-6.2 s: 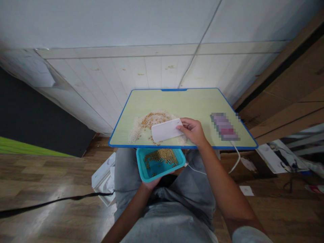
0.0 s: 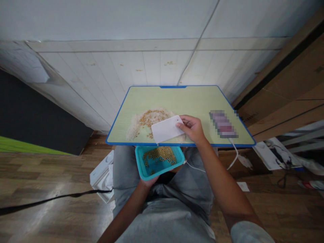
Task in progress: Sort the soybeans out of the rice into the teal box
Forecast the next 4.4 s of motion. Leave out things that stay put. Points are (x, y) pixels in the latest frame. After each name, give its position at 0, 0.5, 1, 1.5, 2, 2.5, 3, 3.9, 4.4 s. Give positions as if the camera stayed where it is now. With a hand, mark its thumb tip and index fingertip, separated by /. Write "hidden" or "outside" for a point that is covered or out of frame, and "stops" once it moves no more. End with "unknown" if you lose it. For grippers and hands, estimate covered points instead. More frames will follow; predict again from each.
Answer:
white plastic card: (168, 129) (170, 120) (165, 126) (162, 130) (159, 131) (157, 133) (157, 134) (158, 136) (150, 137)
right hand: (175, 124)/(174, 120) (176, 119)/(178, 117) (172, 129)/(173, 129) (170, 133)/(171, 134) (168, 133)/(169, 135) (167, 134)/(168, 137) (165, 135)/(168, 138) (167, 135)/(170, 139) (160, 138)/(163, 141)

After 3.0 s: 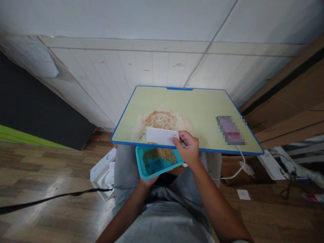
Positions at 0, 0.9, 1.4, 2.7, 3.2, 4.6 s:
white plastic card: (163, 136) (164, 138) (156, 139) (152, 134) (149, 136) (148, 138)
teal plastic box: (158, 160) (158, 159) (154, 159) (148, 158) stops
left hand: (146, 155)/(156, 147) (145, 155)/(156, 147) (142, 153)/(153, 148) (134, 153)/(147, 147) stops
right hand: (172, 137)/(174, 141) (173, 138)/(176, 142) (166, 140)/(169, 144) (161, 135)/(165, 140) (159, 136)/(164, 141) (158, 137)/(161, 142)

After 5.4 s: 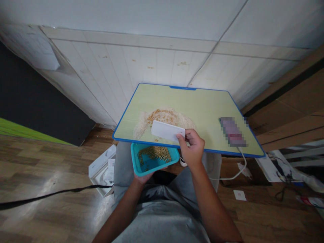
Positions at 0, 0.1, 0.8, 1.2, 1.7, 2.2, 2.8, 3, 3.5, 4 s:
white plastic card: (168, 132) (169, 135) (170, 137) (167, 137) (173, 133) (175, 134) (174, 134) (174, 135) (172, 138) (185, 134)
teal plastic box: (154, 157) (155, 158) (156, 158) (157, 158) (157, 158) (161, 159) stops
right hand: (177, 134)/(178, 137) (179, 137)/(179, 139) (179, 139)/(180, 142) (177, 139)/(178, 142) (182, 137)/(184, 140) (185, 137)/(185, 139) (184, 136)/(184, 138) (183, 137)/(183, 139) (182, 140)/(183, 142) (194, 138)/(195, 140)

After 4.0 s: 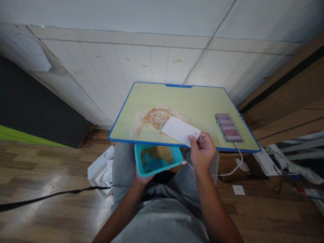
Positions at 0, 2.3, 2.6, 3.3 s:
white plastic card: (181, 132) (147, 148) (141, 145) (162, 128)
right hand: (190, 135)/(191, 137) (165, 143)/(160, 146) (158, 139)/(154, 141) (166, 128)/(171, 129)

